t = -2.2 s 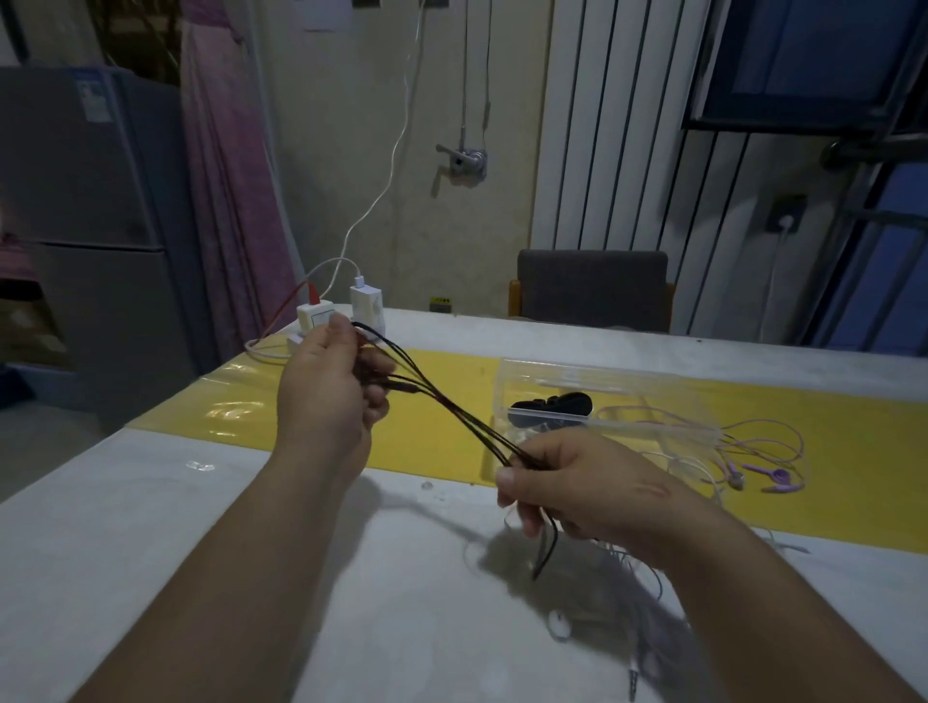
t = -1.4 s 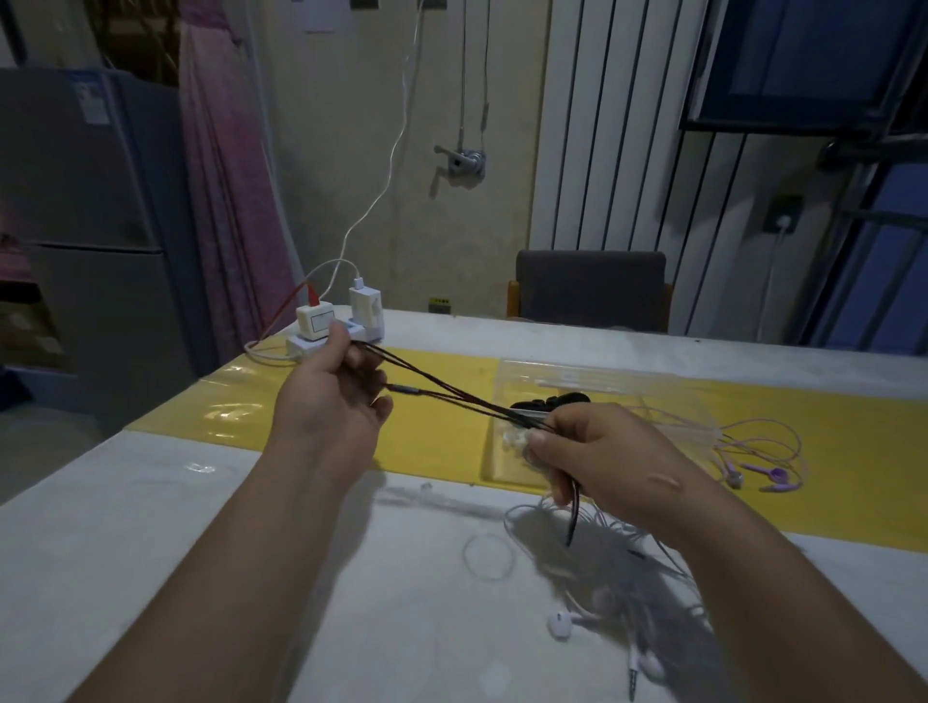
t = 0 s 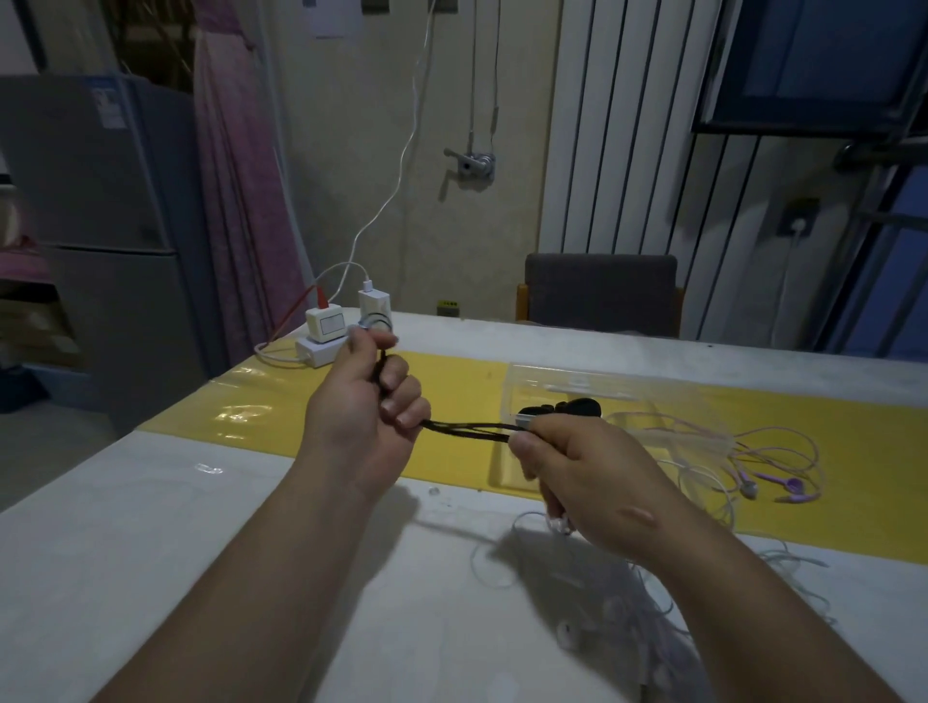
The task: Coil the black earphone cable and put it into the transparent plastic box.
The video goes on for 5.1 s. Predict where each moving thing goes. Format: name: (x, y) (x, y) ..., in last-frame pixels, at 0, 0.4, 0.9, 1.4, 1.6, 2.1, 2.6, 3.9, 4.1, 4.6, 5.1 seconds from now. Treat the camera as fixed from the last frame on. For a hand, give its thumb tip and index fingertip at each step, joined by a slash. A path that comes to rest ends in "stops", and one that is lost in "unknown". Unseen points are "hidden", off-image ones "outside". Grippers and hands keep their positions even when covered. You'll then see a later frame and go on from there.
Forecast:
black earphones: (468, 431) (471, 436) (466, 441) (471, 462) (491, 489) (525, 489) (507, 431) (551, 593) (550, 593) (554, 585) (545, 557)
left hand: (361, 326)/(389, 343) (379, 327)/(401, 351) (339, 331)/(369, 348) (417, 348)/(425, 380) (471, 376)/(470, 420) (509, 410)/(493, 452) (471, 407)/(472, 388) (529, 498)/(546, 499) (526, 510)/(541, 514) (536, 503)/(545, 503) (538, 425)/(558, 425)
right hand: (512, 428)/(531, 478) (521, 435)/(530, 479) (512, 453)/(527, 498) (516, 424)/(518, 469) (520, 400)/(514, 428) (523, 413)/(524, 415) (548, 448)/(554, 444) (546, 536)/(538, 534) (522, 540)/(542, 542) (521, 500)/(557, 517) (605, 388)/(621, 421)

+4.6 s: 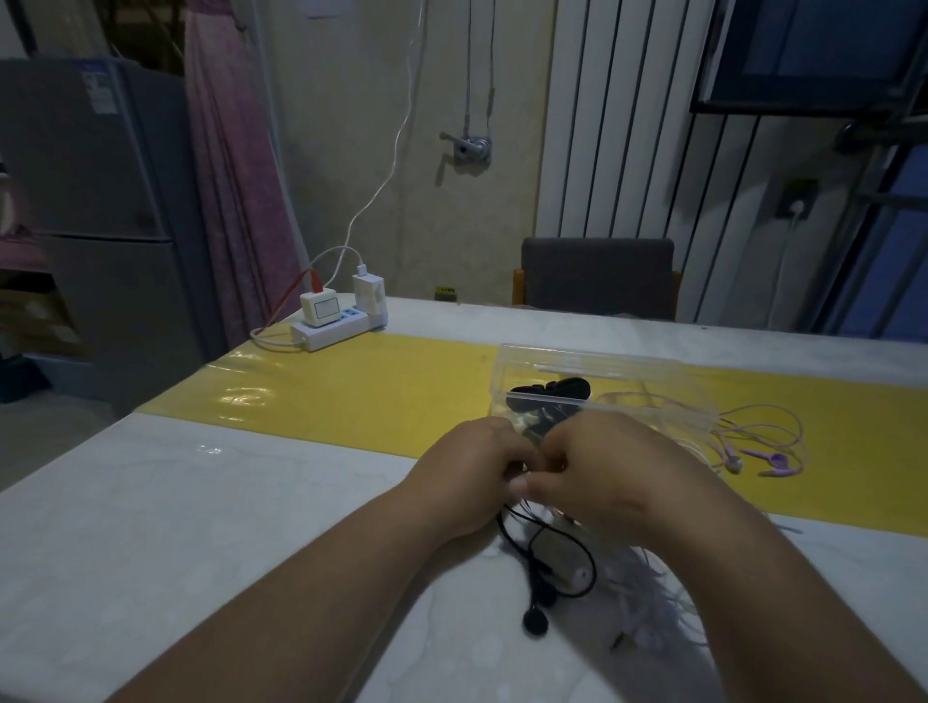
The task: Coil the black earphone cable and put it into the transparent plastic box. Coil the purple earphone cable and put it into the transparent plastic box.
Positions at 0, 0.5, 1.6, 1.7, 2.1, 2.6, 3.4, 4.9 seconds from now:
purple earphones: (757, 444) (757, 444) (788, 421) (776, 429) (801, 429) (733, 316) (417, 384) (423, 440)
left hand: (524, 478)/(534, 478) (526, 402)/(545, 401) (736, 430)/(733, 414) (738, 443)/(729, 428) (744, 418)/(747, 420) (695, 284)/(709, 281) (424, 368)/(423, 357) (351, 395)/(358, 383)
right hand: (508, 473)/(543, 490) (590, 364)/(605, 396) (756, 445)/(779, 389) (754, 446)/(766, 418) (798, 414)/(804, 436) (759, 302)/(751, 300) (452, 398)/(443, 404) (497, 387)/(489, 401)

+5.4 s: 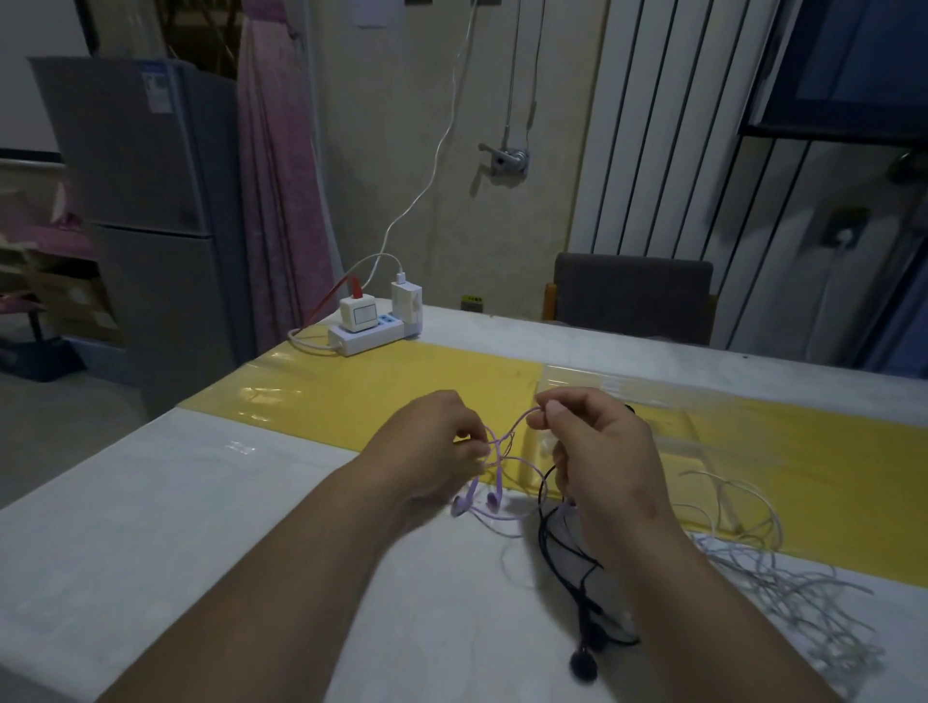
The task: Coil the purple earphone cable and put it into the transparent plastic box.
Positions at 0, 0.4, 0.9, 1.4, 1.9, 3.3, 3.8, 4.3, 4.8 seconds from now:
purple earphones: (496, 467) (488, 425) (489, 427) (487, 430) (488, 438) (492, 459) (471, 429) (449, 436) (455, 447)
left hand: (486, 440)/(487, 435) (465, 385)/(463, 394) (466, 374)/(467, 384) (466, 374)/(463, 388) (448, 396)/(456, 384) (500, 455)/(501, 447) (466, 372)/(462, 373) (423, 347)/(422, 350) (473, 371)/(476, 365)
right hand: (548, 404)/(533, 399) (568, 421)/(555, 395) (508, 446)/(531, 410) (501, 445)/(496, 451) (498, 433)/(506, 429) (512, 429)/(512, 433) (517, 435)/(505, 454) (481, 484)/(496, 503) (459, 484)/(467, 502)

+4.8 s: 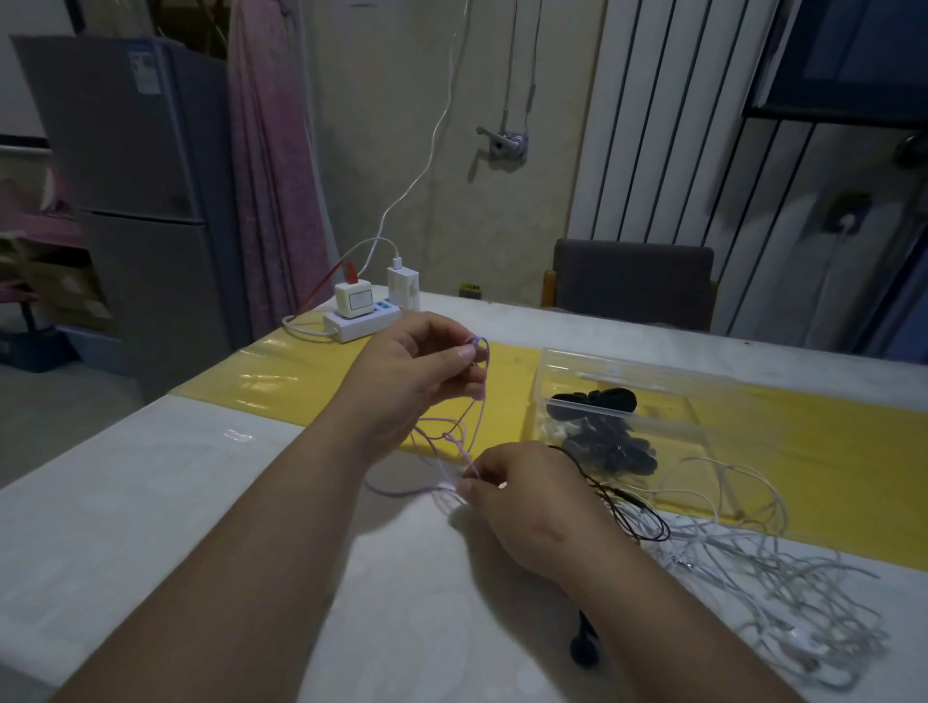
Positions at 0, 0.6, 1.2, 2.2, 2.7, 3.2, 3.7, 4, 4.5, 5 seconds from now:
purple earphones: (452, 432) (455, 442) (488, 438) (496, 412) (489, 404) (498, 413) (466, 415) (452, 421) (447, 429) (444, 458)
left hand: (471, 354)/(473, 347) (423, 387)/(450, 370) (444, 432)/(498, 420) (476, 427)/(471, 426) (490, 479)/(489, 453) (476, 483)/(464, 460) (424, 375)/(418, 380) (425, 363)/(418, 354) (397, 363)/(391, 367) (425, 392)/(412, 385)
right hand: (456, 470)/(465, 487) (499, 423)/(491, 448) (548, 393)/(529, 416) (567, 366)/(540, 374) (551, 374)/(527, 378) (553, 375)/(529, 384) (511, 419)/(492, 414) (507, 422)/(530, 407) (591, 368)/(561, 390) (540, 382)/(520, 405)

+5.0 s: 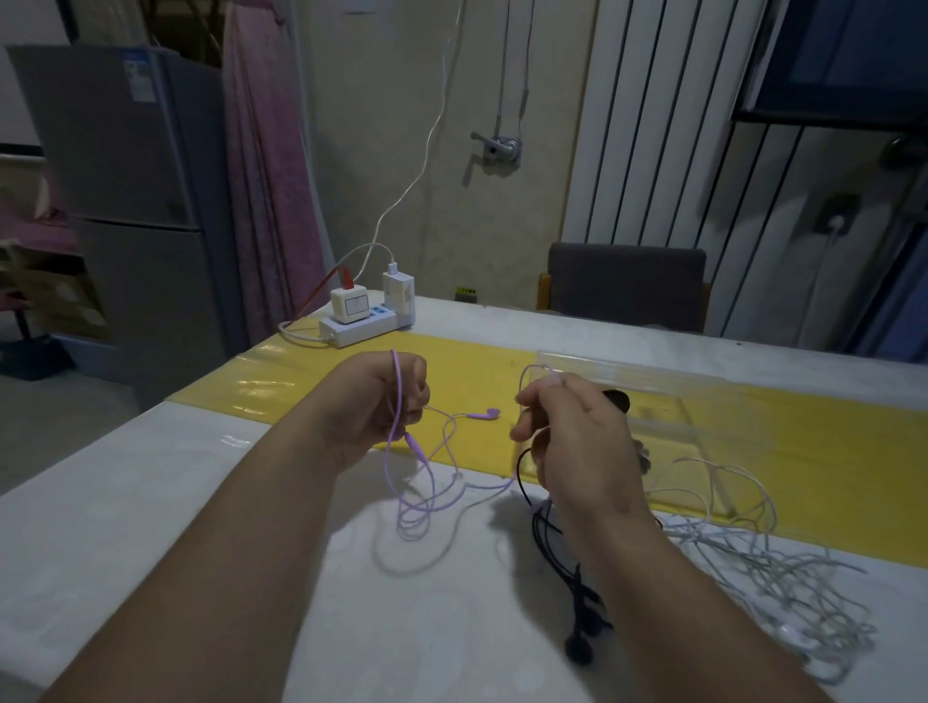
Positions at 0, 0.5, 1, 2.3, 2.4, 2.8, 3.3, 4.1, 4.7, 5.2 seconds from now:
purple earphones: (439, 461) (425, 451) (485, 425) (449, 421) (441, 433) (458, 421) (433, 416) (494, 422) (495, 373) (502, 412)
left hand: (420, 396)/(407, 389) (385, 374)/(377, 367) (452, 435)/(479, 427) (393, 312)/(396, 320) (367, 314)/(370, 322) (417, 329)/(420, 333) (276, 317)/(287, 322) (424, 320)/(419, 322) (392, 308)/(406, 333) (474, 405)/(500, 319)
right hand: (533, 385)/(513, 407) (442, 496)/(434, 487) (507, 398)/(491, 429) (533, 379)/(511, 410) (559, 370)/(530, 394) (470, 428)/(479, 396) (498, 434)/(512, 460) (546, 351)/(538, 386) (560, 379)/(542, 373) (560, 358)/(549, 375)

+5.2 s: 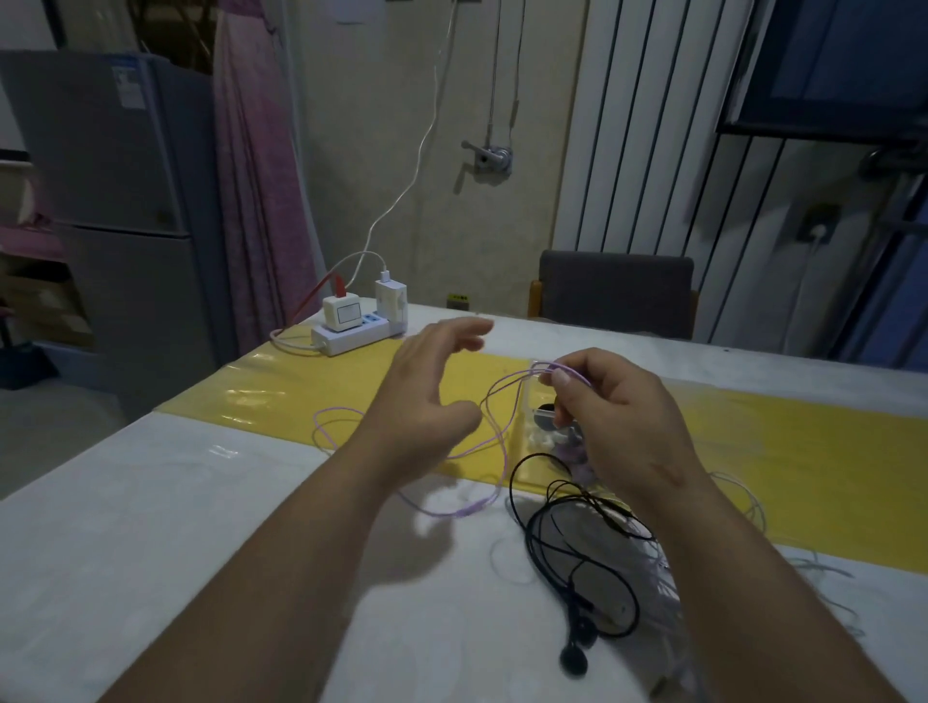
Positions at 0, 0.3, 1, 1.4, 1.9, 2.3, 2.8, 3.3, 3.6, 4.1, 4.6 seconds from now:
purple earphones: (496, 420) (503, 406) (473, 357) (464, 372) (460, 361) (525, 358) (506, 350) (478, 391) (480, 395) (478, 376) (471, 384)
left hand: (469, 414)/(493, 328) (520, 423)/(512, 405) (471, 339)/(431, 374) (440, 326)/(413, 375) (432, 343)/(427, 364) (472, 373)/(451, 406) (456, 390)/(468, 401) (473, 364)/(470, 365) (468, 350)/(465, 357) (392, 341)/(402, 332) (400, 357)/(396, 367)
right hand: (553, 367)/(542, 384) (534, 382)/(521, 396) (543, 360)/(538, 394) (509, 410)/(531, 436) (536, 370)/(537, 413) (685, 322)/(647, 358) (633, 362)/(611, 375) (529, 401)/(513, 403) (474, 436)/(471, 422) (521, 404)/(565, 444) (543, 394)/(543, 428)

